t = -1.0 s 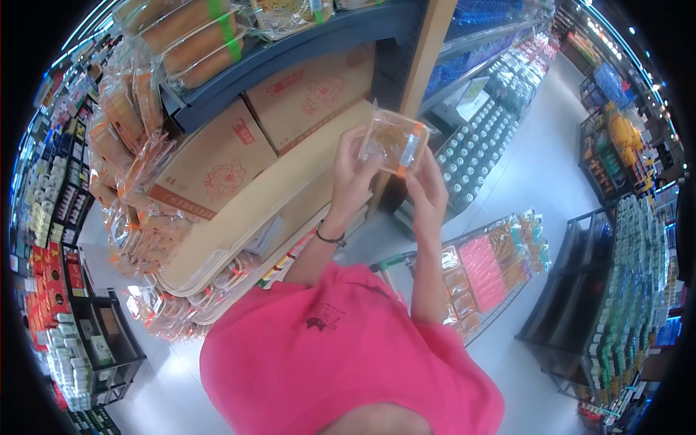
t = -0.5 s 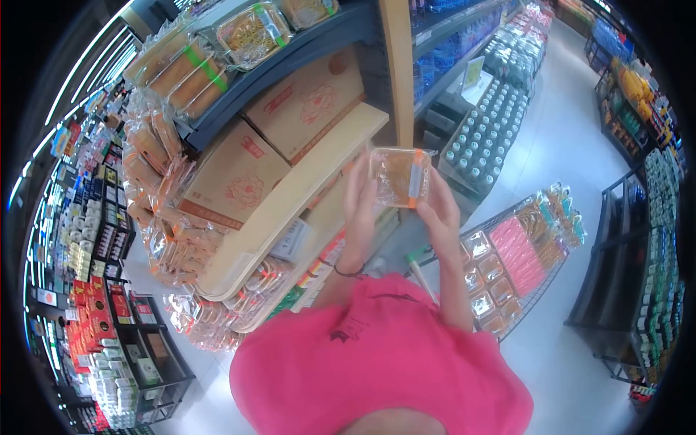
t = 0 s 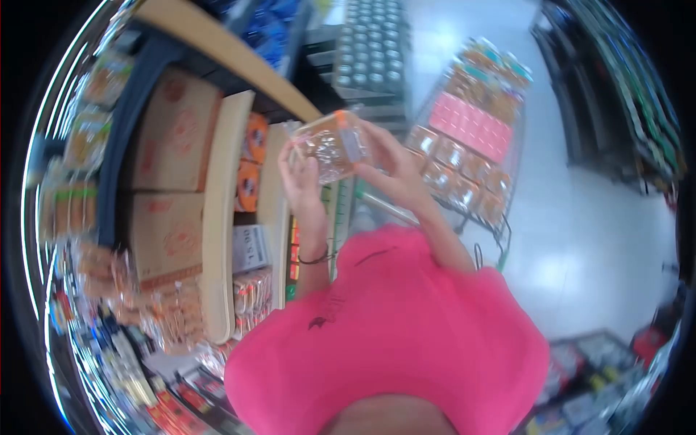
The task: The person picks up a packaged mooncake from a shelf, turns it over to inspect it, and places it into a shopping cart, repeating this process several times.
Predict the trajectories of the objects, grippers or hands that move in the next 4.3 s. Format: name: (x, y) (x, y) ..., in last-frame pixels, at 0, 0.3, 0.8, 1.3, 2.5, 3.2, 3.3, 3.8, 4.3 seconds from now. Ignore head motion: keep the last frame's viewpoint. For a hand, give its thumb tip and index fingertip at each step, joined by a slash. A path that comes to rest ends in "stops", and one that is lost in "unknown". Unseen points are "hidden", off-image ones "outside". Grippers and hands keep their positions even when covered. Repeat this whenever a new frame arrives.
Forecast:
packaged mooncake in clear wrapper: (329, 147) (410, 157) (452, 161) (478, 171) stops
left hand: (310, 158)/(297, 138) (401, 163)/(396, 144) (451, 166)/(447, 149) (477, 174)/(476, 158) (452, 149)/(452, 141) (428, 140)/(418, 132) (429, 135)/(420, 126) (447, 161)/(441, 145) (445, 163)/(447, 144)
right hand: (357, 169)/(361, 121) (419, 176)/(428, 150) (457, 171)/(466, 158) (486, 179)/(494, 169) (484, 172)/(493, 166) (472, 169)/(477, 154) (472, 169)/(477, 154) (471, 171)/(476, 155) (461, 177)/(472, 153)

